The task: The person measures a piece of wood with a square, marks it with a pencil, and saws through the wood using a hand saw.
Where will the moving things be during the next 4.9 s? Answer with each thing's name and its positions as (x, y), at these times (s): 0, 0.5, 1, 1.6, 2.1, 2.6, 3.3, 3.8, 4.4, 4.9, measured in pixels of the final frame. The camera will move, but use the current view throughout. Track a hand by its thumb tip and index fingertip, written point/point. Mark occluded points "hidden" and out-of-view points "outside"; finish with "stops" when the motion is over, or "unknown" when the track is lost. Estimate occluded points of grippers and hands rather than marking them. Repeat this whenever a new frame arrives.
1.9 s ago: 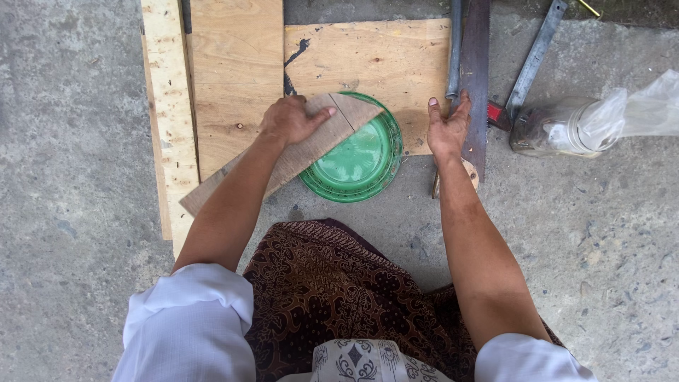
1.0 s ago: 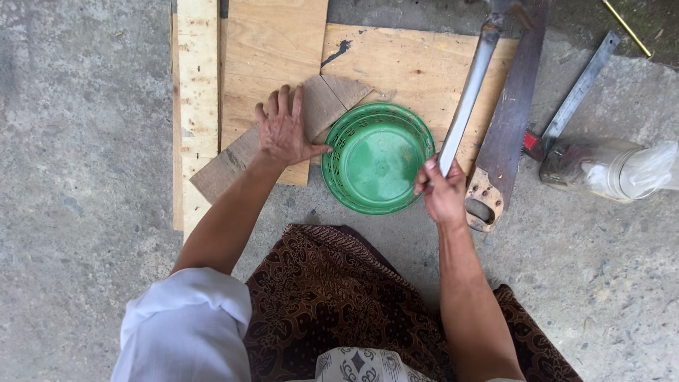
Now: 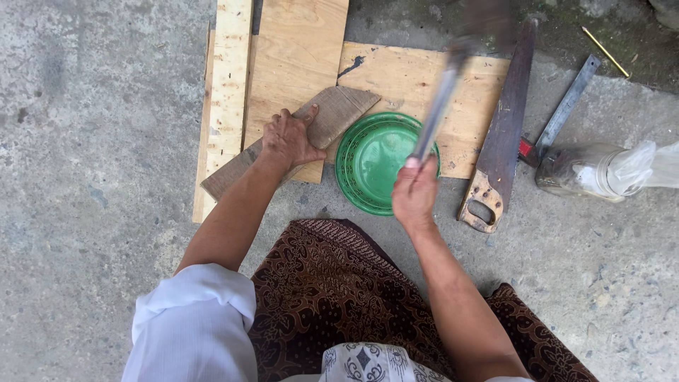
short brown wooden plank: (289, 140) (286, 142) (291, 140) (276, 150) (275, 148) (265, 150) (284, 144) (330, 156) (334, 160) (327, 151)
claw hammer: (439, 106) (368, 136) (405, 135) (380, 146) (444, 107) (401, 117) (421, 132) (434, 137) stops
small triangular wood offcut: hidden hidden hidden hidden hidden hidden hidden hidden (436, 176) (439, 198)
left hand: (327, 160)/(312, 107) (324, 161)/(311, 106) (303, 167)/(306, 110) (315, 122)/(290, 117) (326, 116)/(293, 122) (320, 115)/(288, 131) (327, 115)/(299, 123) (384, 150)/(356, 135) (381, 157)/(356, 143) (380, 143)/(352, 138)
right hand: (404, 159)/(406, 154) (380, 169)/(384, 179) (395, 177)/(395, 191) (384, 188)/(386, 196) (403, 171)/(401, 171) (381, 176)/(386, 177) (415, 152)/(402, 166) (458, 126)/(444, 134) (447, 139)/(439, 149) (457, 162)/(451, 173)

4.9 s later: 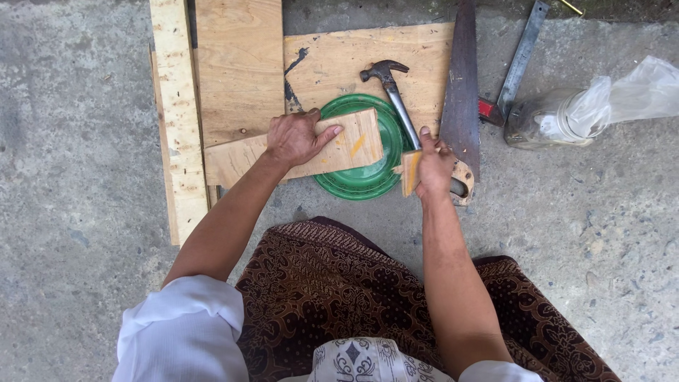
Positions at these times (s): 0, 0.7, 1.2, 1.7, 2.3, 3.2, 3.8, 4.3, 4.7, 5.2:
short brown wooden plank: (293, 149) (303, 137) (300, 144) (298, 149) (294, 136) (297, 142) (300, 137) (303, 135) (300, 134) (304, 143)
hand saw with wooden handle: (462, 101) (462, 101) (462, 101) (462, 101) (455, 99) (453, 100) (416, 93) (393, 91) (388, 84) (390, 99)
small triangular wood offcut: (412, 172) hidden hidden hidden (414, 193) stops
left hand: (342, 129)/(316, 130) (341, 147)/(333, 142) (344, 179)/(338, 116) (345, 174)/(339, 111) (335, 146)/(335, 101) (345, 122)/(341, 97) (376, 165)/(377, 103) (375, 141)/(360, 78) (373, 135)/(358, 82) (374, 146)/(362, 93)
right hand: (425, 132)/(422, 144) (395, 158)/(402, 136) (396, 169)/(403, 156) (405, 178)/(428, 161) (409, 193)/(430, 173) (417, 191)/(430, 182) (424, 165)/(422, 174) (413, 167)/(410, 177) (417, 164)/(415, 175) (419, 176)/(415, 185)

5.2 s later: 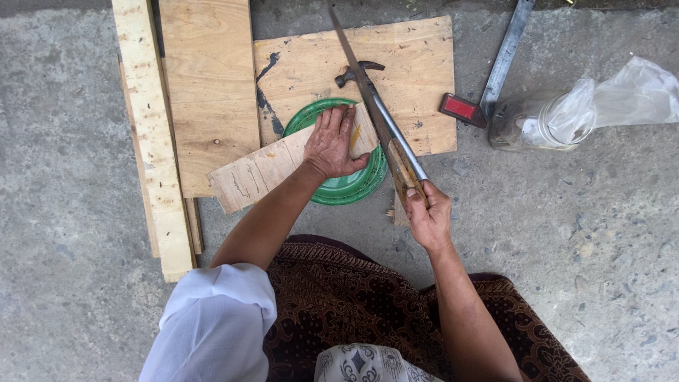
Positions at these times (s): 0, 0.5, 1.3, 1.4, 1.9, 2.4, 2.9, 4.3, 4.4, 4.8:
short brown wooden plank: (293, 158) (305, 152) (329, 121) (327, 121) (347, 143) (353, 135) (356, 134) (349, 147) stops
hand saw with wooden handle: (375, 115) (428, 98) stops
left hand: (364, 158)/(349, 105) (356, 170)/(361, 108) (307, 74)/(329, 60) (299, 79)/(312, 69) (301, 157)/(296, 171) (276, 142)/(266, 123) (338, 174)/(325, 127) (381, 174)/(379, 127) (380, 174)/(377, 123) (355, 159)/(348, 123)
right hand: (410, 190)/(406, 198) (423, 176)/(433, 175) (375, 177)/(370, 169) (378, 173)/(374, 170) (421, 138)/(428, 128) (427, 156)/(441, 139) (429, 150)/(441, 133) (443, 111)/(465, 93) (444, 110)/(461, 95) (450, 110)/(462, 106)

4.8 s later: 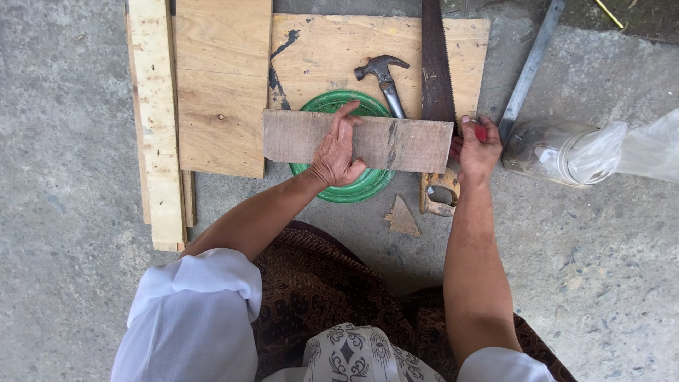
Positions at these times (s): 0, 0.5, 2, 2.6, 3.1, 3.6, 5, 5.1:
short brown wooden plank: (356, 141) (366, 139) (368, 120) (363, 127) (365, 127) (367, 132) (395, 128) (394, 129)
metal try square with red handle: (521, 90) (523, 98) (475, 124) (480, 133) (476, 131) (473, 134) (404, 122) (404, 123)
left hand: (356, 157)/(354, 118) (361, 167)/(359, 120) (367, 159)/(366, 111) (361, 172)/(365, 121) (360, 171)/(366, 119) (355, 170)/(363, 120) (320, 146)/(297, 119) (320, 149)/(297, 118)
right hand: (465, 120)/(478, 117) (463, 118)/(486, 114) (493, 167)/(525, 149) (504, 163)/(528, 158) (502, 163)/(527, 158) (501, 165)/(524, 160) (439, 152)/(460, 147) (437, 153)/(458, 148)

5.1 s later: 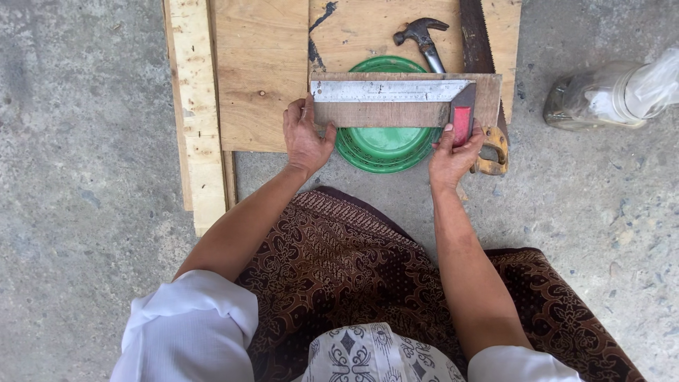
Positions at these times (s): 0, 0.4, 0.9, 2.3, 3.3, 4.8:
short brown wooden plank: (404, 102) (403, 103) (392, 106) (375, 87) (400, 86) (394, 66)
claw hammer: (437, 67) (437, 67) (437, 67) (437, 67) (437, 67) (430, 89)
hand saw with wooden handle: (478, 64) (478, 64) (478, 64) (478, 64) (469, 74) (476, 77)
metal try square with red handle: (415, 91) (415, 91) (522, 110) stops
round green plastic basket: (386, 115) (386, 115) (386, 115) (366, 108) (358, 99) (358, 99)
left hand: (330, 128)/(306, 97) (333, 126)/(305, 94) (376, 148)/(371, 75) (374, 128)/(339, 67) (402, 105)/(374, 59) (394, 105)/(375, 39)
right hand: (449, 125)/(470, 119) (447, 124)/(471, 118) (538, 159)/(534, 159) (371, 164)/(406, 127) (443, 158)/(467, 143) (419, 139)/(437, 140)

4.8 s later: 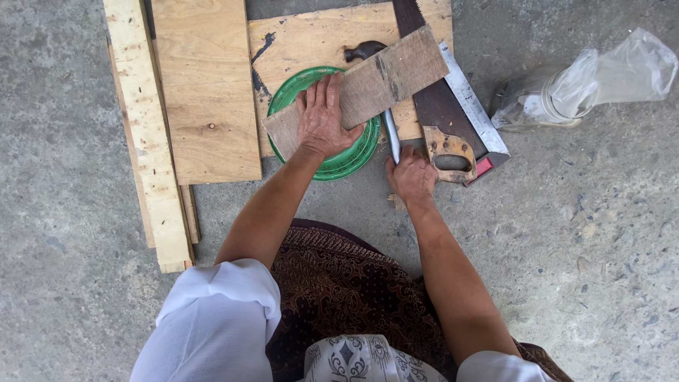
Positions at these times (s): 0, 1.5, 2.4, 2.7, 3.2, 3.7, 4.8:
short brown wooden plank: (356, 93) (366, 104) (373, 86) (367, 102) (366, 106) stops
claw hammer: (387, 115) (475, 107) stops
hand saw with wooden handle: (437, 93) (443, 73) (481, 104) (439, 90) (371, 99) (375, 119) (372, 114)
left hand: (362, 128)/(334, 71) (369, 137)/(349, 76) (374, 125)/(348, 60) (371, 140)/(352, 73) (354, 88)/(352, 85) stops
right hand: (393, 157)/(410, 155) (449, 161)/(460, 154) (482, 181)/(492, 169) (474, 167)/(486, 151) (398, 175)/(410, 158) (400, 204)/(408, 185) (398, 197)/(407, 176)

